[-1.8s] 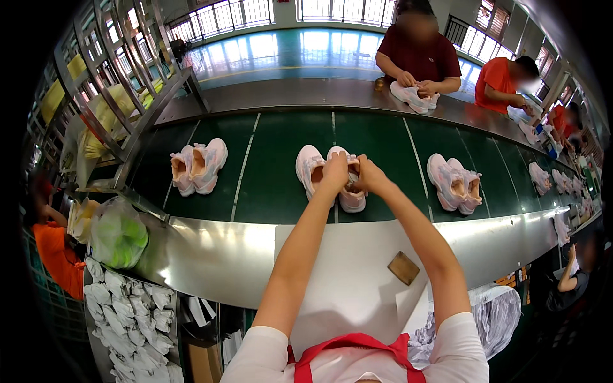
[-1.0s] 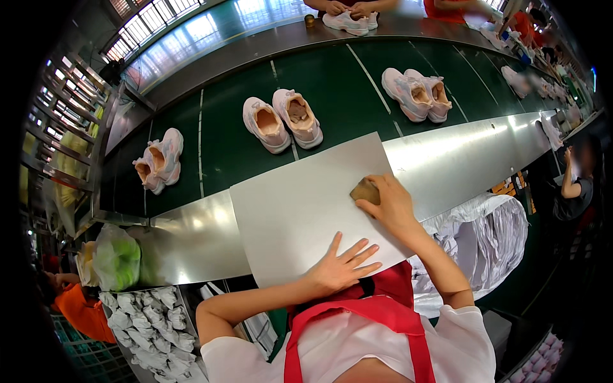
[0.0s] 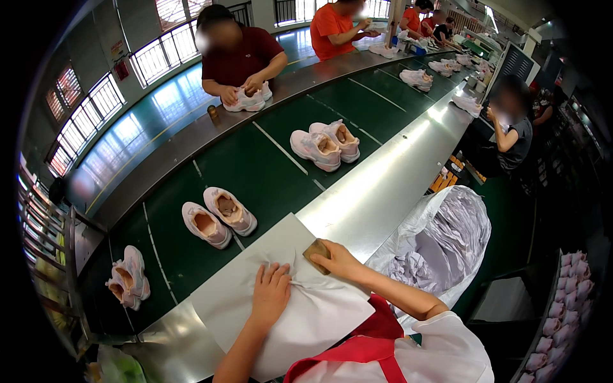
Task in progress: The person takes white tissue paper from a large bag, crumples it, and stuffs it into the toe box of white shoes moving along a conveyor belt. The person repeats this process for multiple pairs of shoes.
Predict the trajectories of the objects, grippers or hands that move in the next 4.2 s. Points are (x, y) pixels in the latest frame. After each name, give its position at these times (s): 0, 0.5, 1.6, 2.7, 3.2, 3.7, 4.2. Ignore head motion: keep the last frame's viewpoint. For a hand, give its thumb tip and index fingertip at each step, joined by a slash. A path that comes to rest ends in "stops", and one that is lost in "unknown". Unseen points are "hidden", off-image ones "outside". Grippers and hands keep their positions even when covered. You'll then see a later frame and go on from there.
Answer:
small brown block: (317, 254) (282, 272) (292, 284) stops
white paper sheet: (283, 302) (267, 327) (275, 330) (280, 334) (279, 335) (278, 331) (270, 338)
crumpled white tissue paper: hidden hidden (411, 269) (321, 268) (314, 266) (306, 259) (271, 297)
left hand: (288, 286)/(288, 280) (277, 312)/(274, 305) (287, 304)/(299, 286) (296, 289)/(298, 281) (292, 286)/(295, 282) (270, 275)/(273, 279) (314, 348)/(280, 341)
right hand: (313, 256)/(314, 247) (282, 278)/(280, 257) (417, 266)/(415, 262) (335, 297)/(331, 259) (307, 309)/(309, 286) (338, 278)/(334, 267) (292, 312)/(288, 305)

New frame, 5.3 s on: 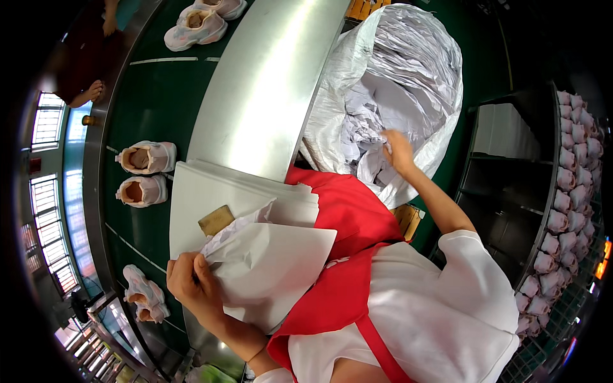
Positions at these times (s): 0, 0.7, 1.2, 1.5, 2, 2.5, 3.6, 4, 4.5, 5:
white sneaker: (142, 191) (142, 191) (142, 191) (142, 191) (142, 191) (142, 191) (142, 191) (142, 191) (139, 174) (172, 137)
white paper sheet: (263, 268) (268, 283) (256, 292) (191, 292) (220, 291) (181, 232) (168, 248) (169, 219) (167, 149) (190, 119)
crumpled white tissue paper: (235, 230) (252, 240) (169, 234) (139, 260) hidden hidden hidden hidden hidden hidden
left hand: (197, 252)/(199, 262) (226, 269)/(218, 261) (239, 273)/(230, 278) (168, 279)/(136, 283) (175, 285)/(128, 259) (209, 270)/(165, 251) (160, 252)/(152, 235) (134, 214)/(145, 185) (127, 156)/(137, 137) (153, 134)/(148, 126)
right hand: (387, 147)/(383, 133) (393, 103)/(399, 106) (242, 264)/(236, 256) (164, 285)/(91, 192) (238, 288)/(186, 241) (215, 234)/(187, 232) (209, 261)/(157, 223) (196, 241)/(172, 212) (198, 150)/(178, 135) (214, 123)/(203, 100)

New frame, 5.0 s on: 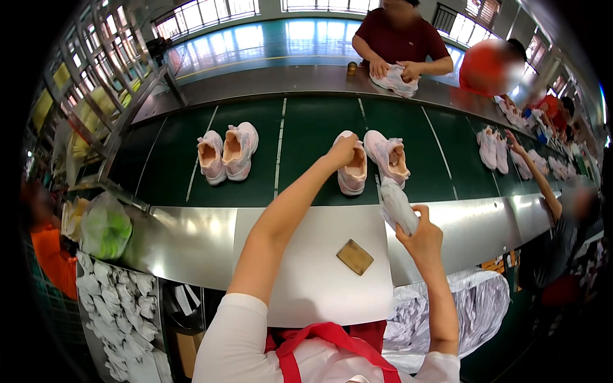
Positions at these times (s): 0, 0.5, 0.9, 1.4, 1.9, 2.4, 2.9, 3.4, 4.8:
small brown block: (354, 257) (354, 257) (354, 257) (354, 257) (352, 253) (361, 261) (402, 268) stops
white sneaker: (351, 168) (353, 172) (355, 171) (357, 169) (370, 166) stops
white paper sheet: (397, 206) (356, 164) (361, 167) (364, 167) (368, 166) (368, 166) hidden hidden hidden
white paper sheet: (321, 268) (321, 268) (321, 268) (321, 268) (321, 268) (321, 271) (331, 296) (319, 294) (310, 296)
left hand: (352, 150)/(356, 142) (362, 151)/(358, 149) (364, 161)/(360, 149) (365, 152)/(364, 146) (352, 224)/(350, 224) (333, 257)/(339, 254) (332, 262)/(333, 265) (319, 256)/(320, 260) (312, 257)/(311, 259)
right hand: (398, 225)/(413, 212) (353, 172)/(361, 158) (361, 176)/(367, 166) (367, 154)/(370, 150) (352, 261)/(362, 245) (355, 265)/(358, 252) (422, 280)/(420, 278) (376, 274)/(379, 270) (384, 342)/(395, 335)

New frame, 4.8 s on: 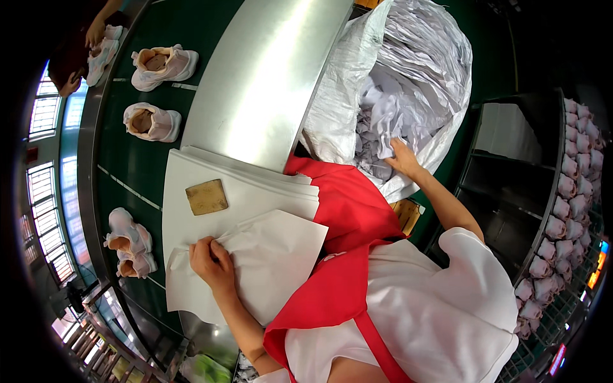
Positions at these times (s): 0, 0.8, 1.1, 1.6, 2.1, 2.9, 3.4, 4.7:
white paper sheet: (249, 266) (248, 271) (248, 271) (248, 273) (250, 277) (252, 324) (242, 328) (244, 299)
crumpled white tissue paper: (387, 120) (371, 121) (371, 121) (371, 121) (372, 128) (276, 242) (244, 192) (223, 257)
left hand: (211, 242)/(214, 242) (212, 246)/(215, 246) (212, 247)/(214, 248) (212, 250)/(215, 250) (211, 253)/(215, 253) (274, 290)/(265, 298) (258, 291)/(244, 299) (212, 277)/(204, 276)
right hand: (385, 161)/(385, 144) (401, 140)/(399, 132) (379, 146)/(377, 139) (413, 238)/(411, 234) (384, 170)/(384, 163) (299, 239)/(284, 196) (276, 225)/(269, 186) (402, 125)/(400, 122)

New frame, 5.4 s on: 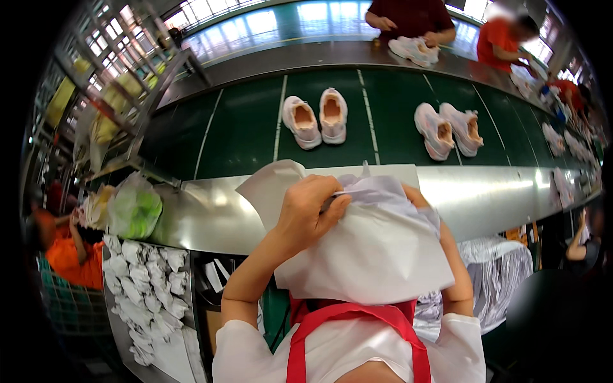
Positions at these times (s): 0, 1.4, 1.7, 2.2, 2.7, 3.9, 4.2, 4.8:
white sneaker: (332, 116) (332, 116) (332, 116) (332, 116) (332, 116) (349, 131) (351, 129) (358, 130)
white paper sheet: (359, 239) (385, 201) (331, 229) (336, 189) (314, 169) (346, 119) (348, 120) (355, 117)
left hand: (346, 196)/(335, 194) (346, 197)/(346, 177) (333, 168)/(366, 179) (347, 192)/(343, 172) (304, 142)/(319, 141) (347, 106)/(345, 111) (352, 114)/(349, 111) (352, 119)/(343, 106)
right hand: (388, 205)/(375, 187) (377, 212)/(390, 194) (331, 259)/(325, 259) (341, 210)/(357, 167) (319, 202)/(328, 162) (352, 137)/(358, 130) (354, 130)/(361, 124) (362, 119)/(366, 108)

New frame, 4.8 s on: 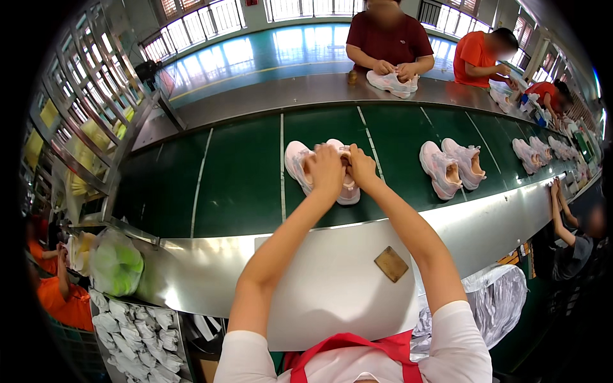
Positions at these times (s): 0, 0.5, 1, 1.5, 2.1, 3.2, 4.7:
small brown block: (391, 264) (390, 260) (374, 272) (395, 261) stops
white sneaker: (345, 175) (360, 168) stops
white paper sheet: (335, 282) (335, 282) (329, 288) (315, 304) (310, 301) (313, 306) (340, 321)
crumpled white tissue paper: hidden hidden hidden hidden (458, 315) (456, 314) (446, 283)
left hand: (339, 166)/(328, 151) (346, 232)/(348, 219) (362, 274)/(377, 264) (349, 270)/(346, 274) (353, 270)/(349, 275) (352, 273)/(348, 279) (405, 333)/(398, 326)
right hand: (349, 163)/(352, 151) (386, 250)/(399, 231) (374, 280)/(380, 276) (435, 278)/(437, 273) (459, 321)/(470, 317) (457, 323)/(459, 323) (462, 312)/(460, 293)

